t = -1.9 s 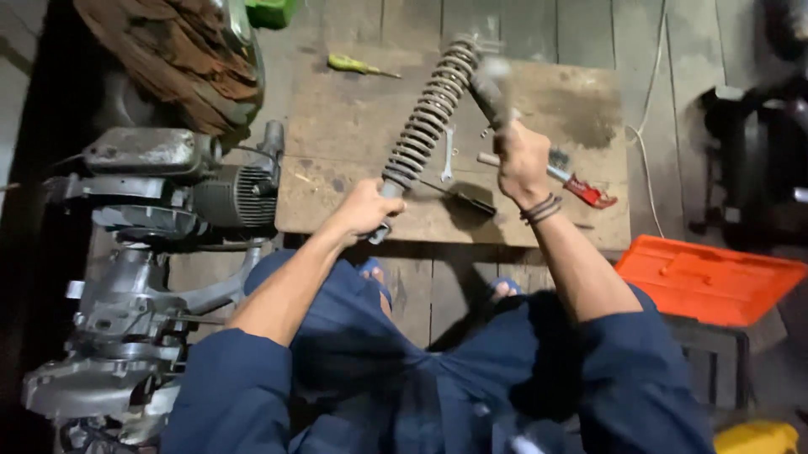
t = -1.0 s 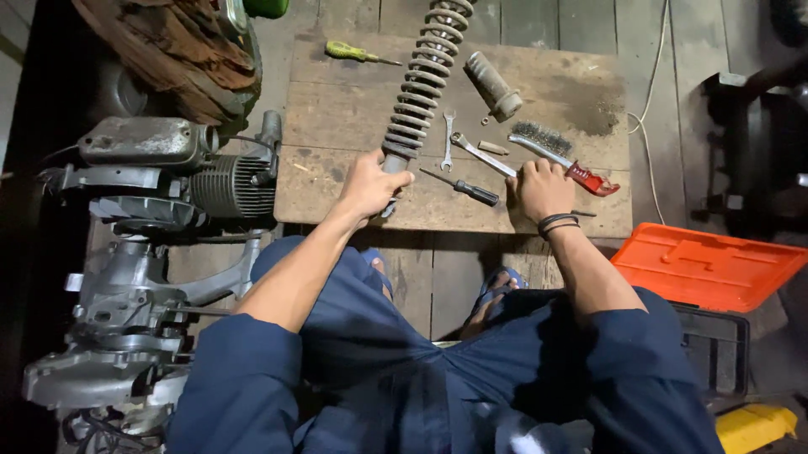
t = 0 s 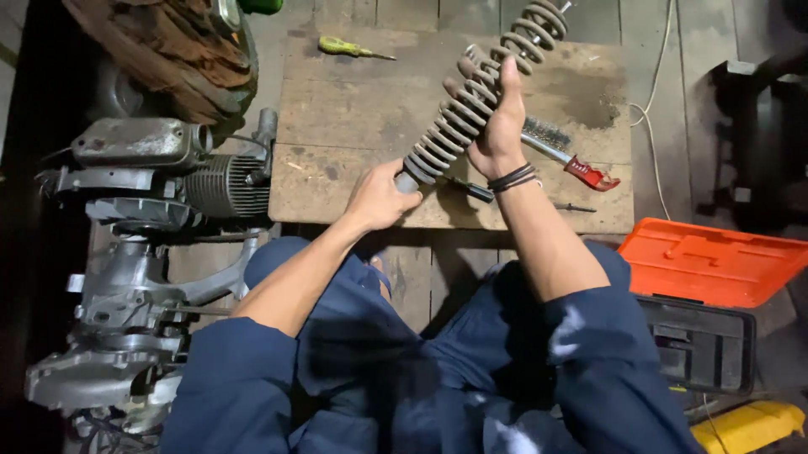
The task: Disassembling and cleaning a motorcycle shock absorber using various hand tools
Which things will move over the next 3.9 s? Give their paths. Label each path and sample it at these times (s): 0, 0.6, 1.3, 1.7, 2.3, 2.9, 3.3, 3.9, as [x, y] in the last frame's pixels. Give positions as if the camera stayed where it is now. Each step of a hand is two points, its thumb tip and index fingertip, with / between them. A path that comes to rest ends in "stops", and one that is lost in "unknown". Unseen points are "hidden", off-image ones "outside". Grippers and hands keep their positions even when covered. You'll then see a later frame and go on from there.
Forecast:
coil-spring shock absorber: [470, 111] [492, 105] [516, 87] [531, 80] [504, 99] [484, 89] [466, 82] [368, 103]
left hand: [417, 197]/[415, 182] [431, 176]/[415, 158] [430, 153]/[433, 127] [452, 148]/[443, 132] [474, 178]/[462, 171] [470, 163]/[452, 159] [464, 162]/[431, 99] [398, 70]/[361, 34]
right hand: [508, 62]/[472, 60] [528, 59]/[519, 68] [565, 45]/[534, 49] [577, 46]/[548, 44] [560, 40]/[522, 53] [532, 39]/[508, 30] [459, 89]/[491, 40] [388, 152]/[398, 87]

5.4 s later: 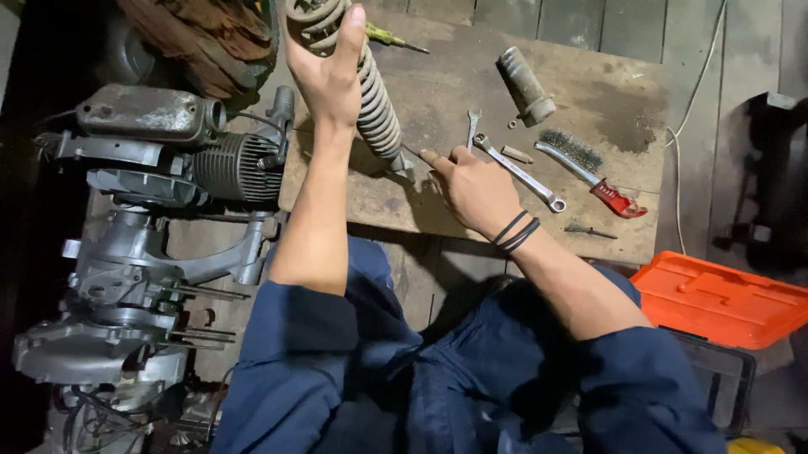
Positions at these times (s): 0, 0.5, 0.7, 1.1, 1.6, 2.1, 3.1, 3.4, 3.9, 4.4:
coil-spring shock absorber: [362, 88] [376, 91] [400, 101] [350, 90] [358, 101] [363, 106] [361, 100] [365, 101] [365, 97] [379, 91]
black-handled screwdriver: [436, 168] [438, 162] [431, 177] [441, 164] [434, 149] [425, 149] [413, 150] [417, 149] [420, 147] [431, 148]
left hand: [355, 12]/outside [377, 28]/[341, 9] [419, 53]/[383, 21] [330, 24]/outside [354, 52]/[338, 19] [360, 70]/[372, 45] [361, 41]/[348, 17] [367, 36]/[357, 19] [364, 32]/[343, 9] [396, 33]/[355, 22]
right hand: [436, 177]/[425, 153] [439, 171]/[425, 145] [432, 178]/[432, 178] [439, 175]/[437, 154] [443, 149]/[433, 144] [451, 143]/[435, 146] [437, 145]/[427, 147] [431, 144]/[426, 146] [436, 143]/[431, 148] [446, 150]/[432, 147]

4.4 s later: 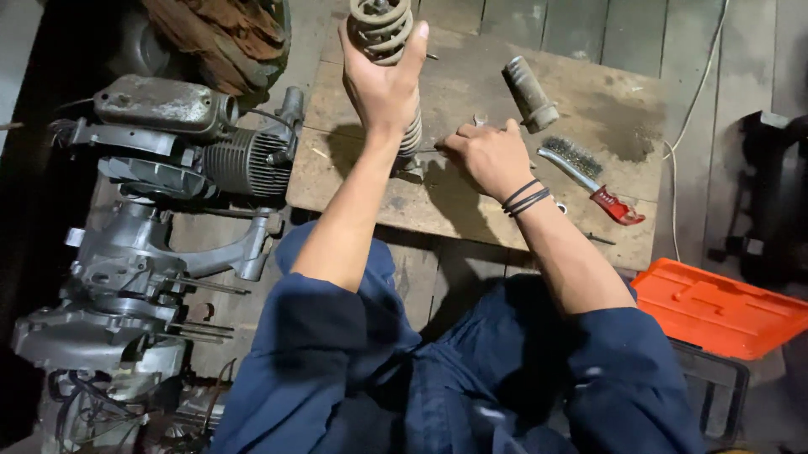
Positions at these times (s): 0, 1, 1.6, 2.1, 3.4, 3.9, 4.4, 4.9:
coil-spring shock absorber: [399, 86] [405, 91] [402, 87] [400, 87] [379, 89] [406, 87] [424, 83] [404, 85]
left hand: [420, 30]/[380, 19] [425, 40]/[388, 8] [421, 25]/[372, 0] [420, 36]/[391, 1] [378, 34]/[386, 42] [424, 27]/[384, 3] [457, 43]/[419, 7] [422, 31]/[391, 11]
right hand: [457, 150]/[443, 147] [462, 141]/[450, 142] [455, 147]/[456, 152] [467, 135]/[463, 145] [454, 141]/[448, 146] [455, 146]/[458, 152] [458, 150]/[464, 156] [454, 140]/[461, 147]

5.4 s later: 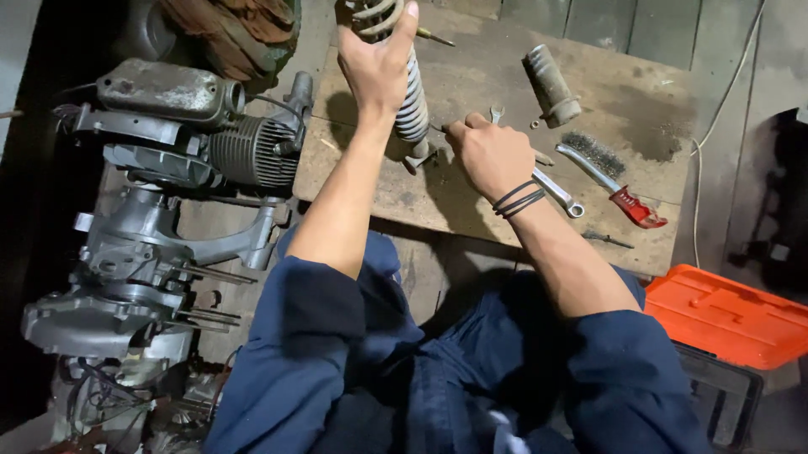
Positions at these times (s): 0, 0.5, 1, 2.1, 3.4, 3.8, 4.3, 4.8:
black-handled screwdriver: [447, 130] [441, 138] [442, 152] [449, 142] [478, 155] [477, 150] [503, 141] [498, 136]
left hand: [408, 9]/outside [404, 24]/[363, 21] [394, 26]/[354, 22] [432, 41]/[385, 30] [418, 41]/[375, 15] [408, 31]/[366, 4] [415, 25]/outside [420, 34]/[375, 0]
right hand: [468, 139]/[459, 137] [463, 148]/[461, 155] [464, 155]/[460, 160] [467, 147]/[467, 152] [484, 167]/[484, 170] [494, 156]/[492, 155] [501, 121]/[523, 152] [489, 124]/[521, 151]

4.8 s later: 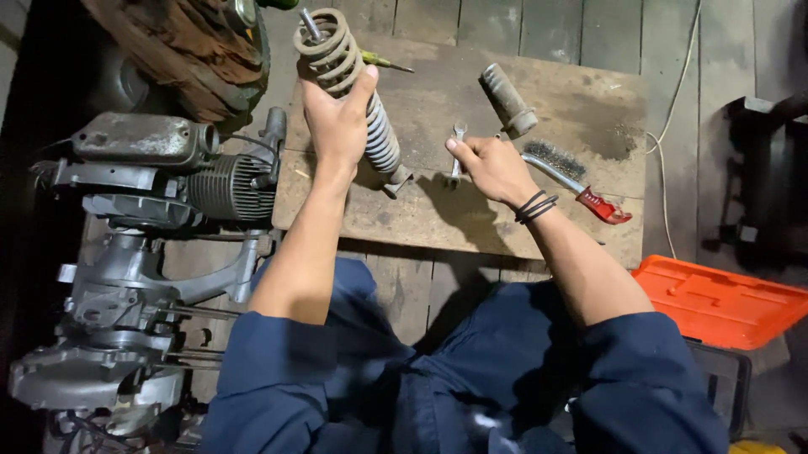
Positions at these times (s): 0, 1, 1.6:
black-handled screwdriver: [461, 154] [427, 155] [442, 150]
left hand: [372, 70]/[329, 44] [373, 71]/[359, 51] [361, 71]/[356, 61]
right hand: [451, 143]/[483, 165] [422, 150]/[444, 168] [441, 150]/[452, 159]

